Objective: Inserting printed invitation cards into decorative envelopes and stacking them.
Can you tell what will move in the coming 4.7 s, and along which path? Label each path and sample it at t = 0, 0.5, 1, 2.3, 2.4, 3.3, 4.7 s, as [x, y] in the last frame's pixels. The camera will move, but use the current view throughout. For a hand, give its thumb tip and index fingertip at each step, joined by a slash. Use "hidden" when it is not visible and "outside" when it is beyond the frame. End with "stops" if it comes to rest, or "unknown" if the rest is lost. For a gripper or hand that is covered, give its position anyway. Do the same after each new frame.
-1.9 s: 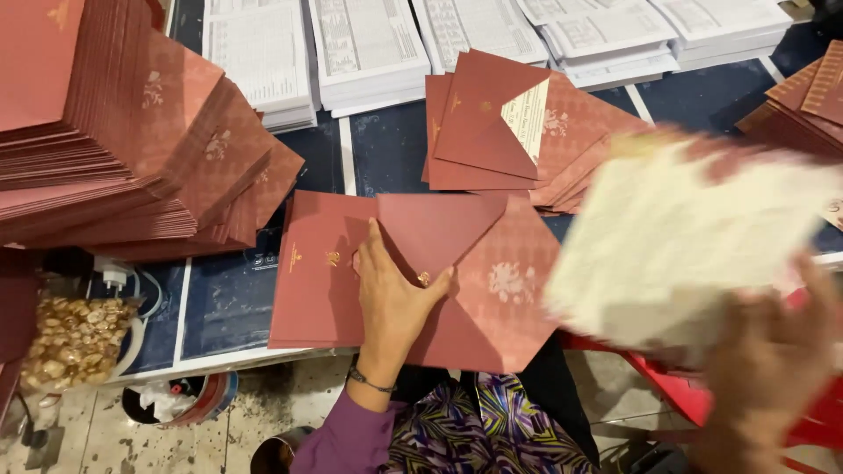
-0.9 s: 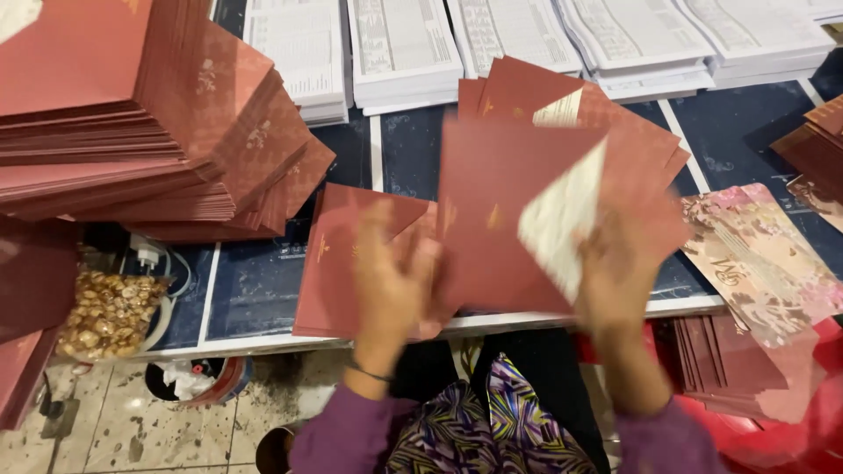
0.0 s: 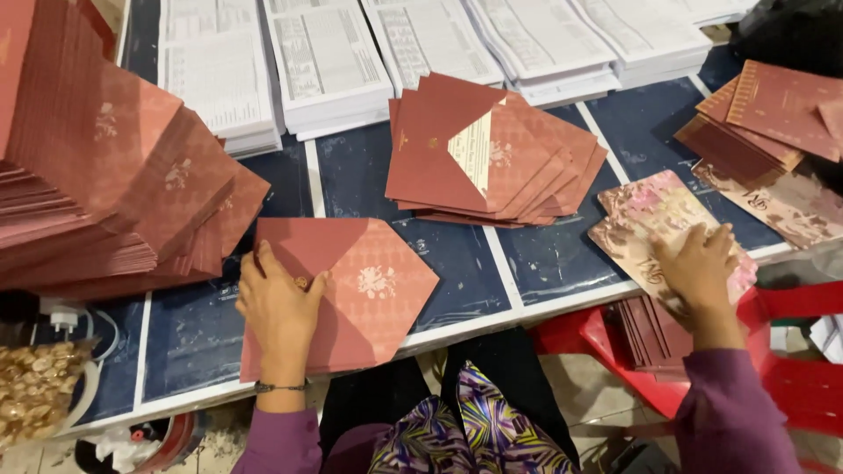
maroon envelope: [332, 292] [327, 282] [402, 263] [470, 140] [470, 140] [470, 140] hidden
maroon envelope: hidden hidden [285, 298] [324, 298] [323, 296] [395, 260] [461, 140]
maroon envelope: hidden hidden hidden hidden hidden [277, 307] [320, 292]
floral invitation card: [672, 237] [690, 229] [526, 277] [477, 145] [477, 145] [477, 145] hidden
floral invitation card: hidden hidden [679, 235] [679, 235] [676, 227] [522, 267] [469, 146]
left hand: [323, 276]/[260, 244] [306, 276]/[217, 252] [397, 264]/[311, 230] [314, 284]/[246, 249] [304, 284]/[234, 254] [388, 261]/[307, 228] [304, 276]/[222, 253]
right hand: [655, 235]/[704, 223] [733, 280]/[701, 242] [576, 299]/[597, 258] [590, 218]/[649, 190] [614, 240]/[674, 223] [576, 283]/[597, 241] [649, 213]/[724, 194]

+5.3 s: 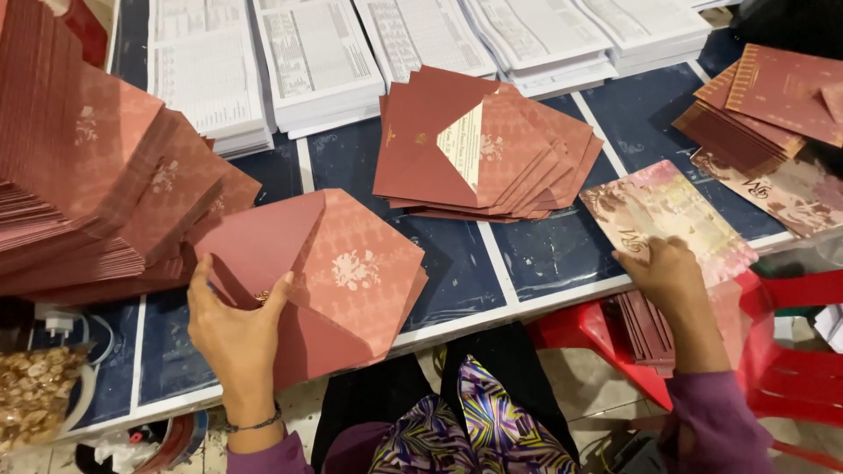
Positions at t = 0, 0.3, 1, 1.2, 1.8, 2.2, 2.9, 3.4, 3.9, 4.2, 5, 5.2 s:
maroon envelope: [310, 283] [346, 281] [431, 280] [452, 271] [462, 128] [462, 128] [462, 128] [462, 128] [462, 128] [462, 128] hidden hidden
maroon envelope: hidden hidden [289, 298] [289, 298] [319, 292] [333, 273] [402, 255] [391, 256] [399, 268] [396, 275] [446, 124] [449, 136]
maroon envelope: hidden hidden hidden hidden hidden hidden [277, 297] [277, 297] [277, 297] [277, 297] [277, 297] [322, 295]
floral invitation card: [665, 224] [701, 197] [497, 279] [476, 271] [471, 130] [471, 130] [471, 130] [471, 130] [471, 130] [471, 130] hidden hidden
floral invitation card: hidden hidden [666, 233] [666, 233] [666, 233] [659, 224] [526, 260] [497, 264] [499, 271] [477, 272] [464, 119] [458, 141]
left hand: [285, 277]/[203, 257] [332, 275]/[254, 252] [434, 279]/[352, 239] [439, 281]/[359, 234] [305, 279]/[233, 243] [314, 265]/[237, 236] [404, 254]/[331, 220] [394, 256]/[321, 225] [331, 258]/[328, 230] [351, 269]/[341, 232] [316, 280]/[244, 242] [309, 280]/[239, 244]
right hand: [617, 253]/[647, 261] [683, 297]/[758, 244] [523, 296]/[521, 280] [489, 284]/[498, 247] [554, 185]/[598, 146] [642, 232]/[647, 252] [582, 269]/[595, 237] [548, 274]/[567, 249] [549, 289]/[570, 241] [522, 288]/[537, 234] [507, 105]/[505, 126] [558, 194]/[603, 169]

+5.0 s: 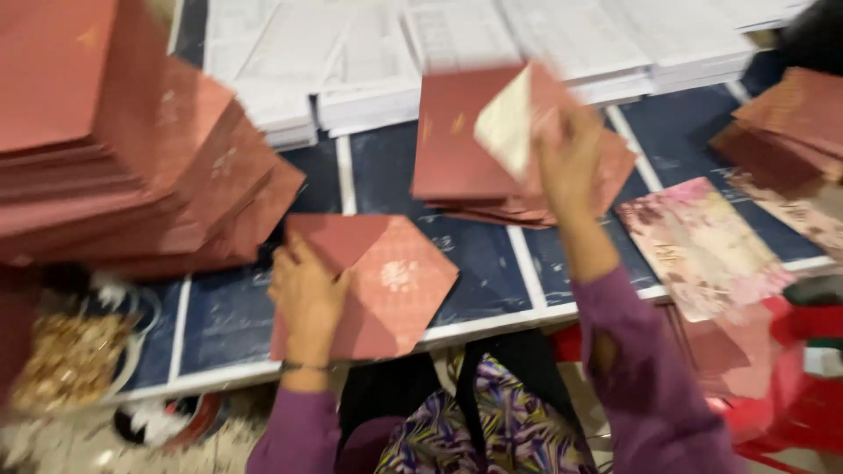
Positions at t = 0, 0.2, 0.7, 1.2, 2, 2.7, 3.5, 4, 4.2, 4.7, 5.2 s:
maroon envelope: [358, 283] [359, 288] [384, 267] [431, 258] [483, 272] [493, 148] [479, 142] stops
maroon envelope: hidden hidden hidden [336, 272] [336, 272] [336, 272] [356, 271] [405, 275] [424, 276] [437, 267] [510, 229]
floral invitation card: [507, 128] [500, 148] [500, 148] [500, 148] [500, 148] hidden hidden hidden hidden hidden hidden
floral invitation card: [702, 248] [702, 248] [694, 237] [551, 268] [507, 279] [493, 153] stops
floral invitation card: hidden hidden hidden [699, 244] [699, 244] [699, 244] [672, 248] [717, 241] [562, 285] [537, 285] [539, 237]
left hand: [351, 274]/[287, 233] [347, 272]/[284, 234] [368, 259]/[302, 227] [438, 257]/[349, 220] [486, 280]/[419, 235] [348, 274]/[283, 236] [344, 275]/[275, 237] [399, 267]/[329, 227] [427, 270]/[360, 229] [445, 271]/[375, 229] [418, 262]/[387, 239]
right hand: [551, 116]/[548, 137] [592, 207]/[638, 184] [676, 266]/[709, 261] [612, 287]/[634, 259] [532, 287]/[539, 265] [581, 177]/[590, 151] [627, 285]/[658, 269] [766, 346]/[783, 333] [634, 291]/[649, 259] [601, 291]/[609, 262] [571, 235]/[601, 197]

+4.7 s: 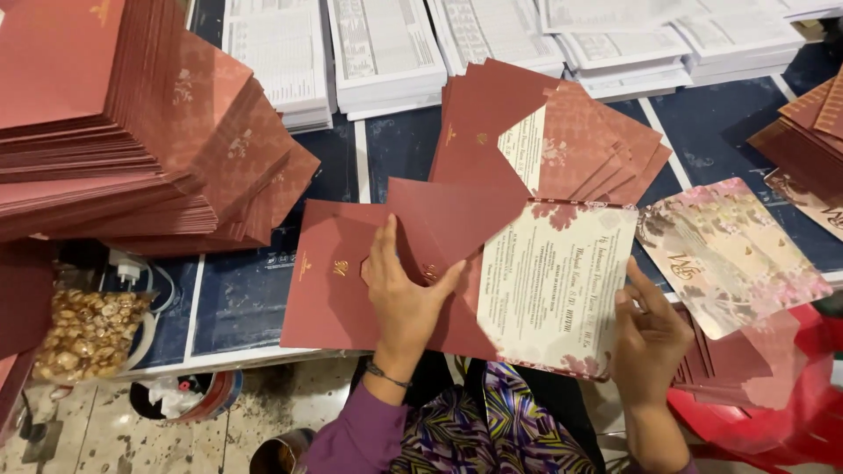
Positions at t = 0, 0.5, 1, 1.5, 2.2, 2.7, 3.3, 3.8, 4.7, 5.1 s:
maroon envelope: [454, 263] [533, 227] [550, 135] [550, 135] [550, 135] [550, 135] hidden hidden hidden hidden
maroon envelope: [336, 276] [336, 276] [372, 277] [414, 262] [452, 262] [477, 268] [549, 110] [542, 133] stops
maroon envelope: hidden hidden hidden hidden [345, 277] [345, 277] [345, 277] [385, 277] [449, 262] [455, 252]
floral invitation card: [556, 286] [562, 236] [555, 140] [555, 140] [555, 140] [555, 140] hidden hidden hidden hidden
floral invitation card: [731, 255] [731, 255] [731, 255] [738, 249] [605, 256] [556, 280] [569, 111] [550, 139] stops
floral invitation card: hidden hidden hidden hidden [752, 254] [752, 254] [752, 254] [751, 239] [699, 227] [564, 279]
left hand: [461, 265]/[390, 219] [434, 256]/[403, 230] [355, 268]/[298, 229] [386, 253]/[328, 214] [444, 256]/[383, 215] [474, 267]/[410, 224] [382, 257]/[312, 216] [367, 264]/[311, 231] [427, 251]/[365, 212] [458, 254]/[392, 208]
right hand: [622, 295]/[633, 265] [595, 235]/[630, 197] [609, 208]/[656, 178] [688, 285]/[701, 264] [653, 292]/[679, 257] [599, 304]/[615, 267] [585, 130]/[590, 117] [716, 248]/[767, 234] [755, 286]/[752, 273] [613, 314]/[632, 280]

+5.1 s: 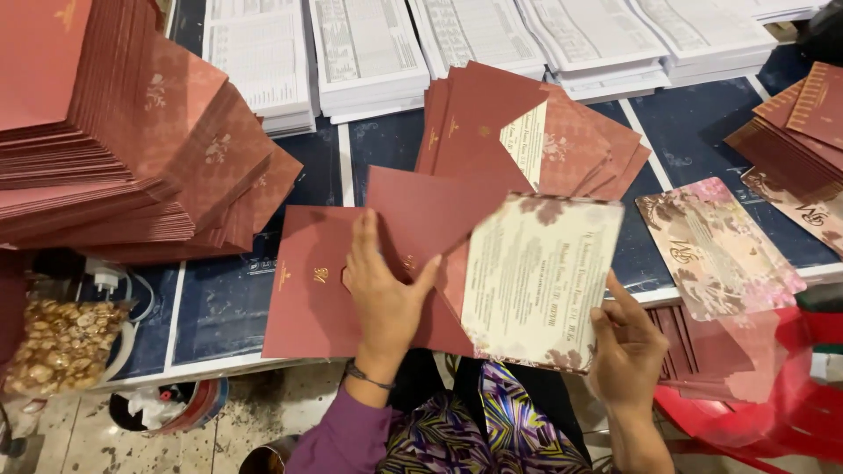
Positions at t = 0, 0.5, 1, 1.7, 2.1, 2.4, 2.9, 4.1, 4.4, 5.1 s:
maroon envelope: [432, 257] [493, 279] [534, 119] [527, 130] [527, 130] [527, 130] [527, 130] hidden hidden hidden
maroon envelope: [316, 280] [316, 280] [316, 280] [401, 260] [440, 268] [438, 264] [493, 272] [517, 134] stops
maroon envelope: hidden hidden hidden hidden [324, 278] [324, 278] [324, 278] [361, 276] [379, 264] [439, 255]
floral invitation card: [543, 280] [511, 283] [548, 116] [536, 132] [536, 132] [536, 132] [536, 132] hidden hidden hidden
floral invitation card: [718, 248] [718, 248] [718, 248] [718, 234] [678, 232] [550, 279] [511, 268] [525, 137] stops
floral invitation card: hidden hidden hidden hidden hidden [723, 243] [723, 243] [740, 232] [775, 201] [544, 277]
left hand: [437, 257]/[368, 213] [479, 284]/[427, 241] [362, 263]/[293, 223] [351, 257]/[286, 229] [418, 256]/[349, 218] [447, 260]/[369, 211] [477, 279]/[402, 228] [333, 265]/[271, 233] [353, 256]/[288, 226] [445, 256]/[366, 210]
right hand: [594, 315]/[611, 280] [526, 311]/[534, 276] [593, 134]/[606, 106] [719, 261]/[706, 260] [744, 282]/[755, 256] [606, 297]/[616, 265] [535, 287]/[549, 256] [733, 262]/[724, 236] outside [600, 290]/[614, 255]

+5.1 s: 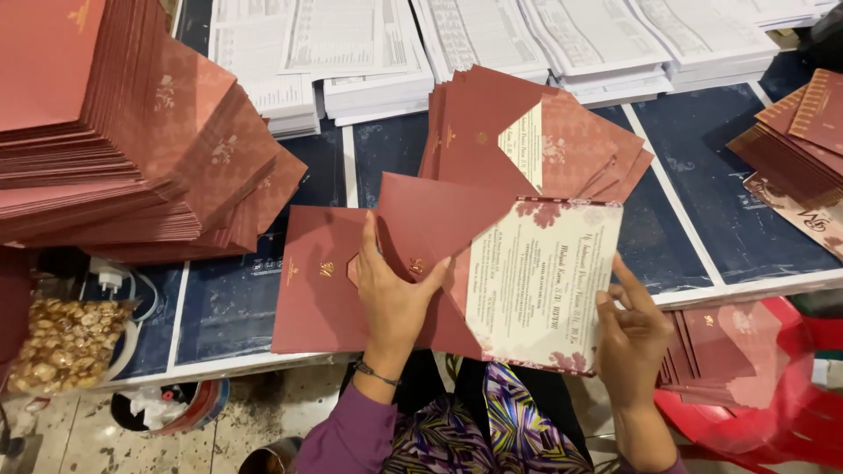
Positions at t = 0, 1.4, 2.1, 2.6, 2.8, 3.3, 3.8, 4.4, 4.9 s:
maroon envelope: [441, 261] [524, 139] [572, 148] [586, 176] [580, 182] [588, 189] [590, 184] [617, 230] [655, 304]
floral invitation card: [544, 283] [510, 154] [558, 175] [591, 190] [591, 192] [613, 195] [621, 192] [653, 231] [673, 287]
stack of maroon envelopes: [531, 145] [538, 152] [559, 160] [565, 191] [563, 194] [576, 199] [581, 196] [607, 239] [630, 291]
left hand: [446, 260]/[368, 213] [475, 112]/[442, 132] [523, 134]/[480, 148] [516, 168]/[481, 182] [509, 183]/[487, 184] [508, 177]/[510, 195] [524, 185]/[513, 190] [492, 161]/[514, 192] [509, 190]/[529, 240]
right hand: [599, 297]/[614, 262] [626, 188]/[647, 192] [612, 194]/[642, 178] [673, 232]/[685, 231] [666, 291]/[668, 283] [624, 245]/[631, 262] [624, 246]/[623, 240] [639, 303]/[642, 294] [683, 353]/[694, 337]

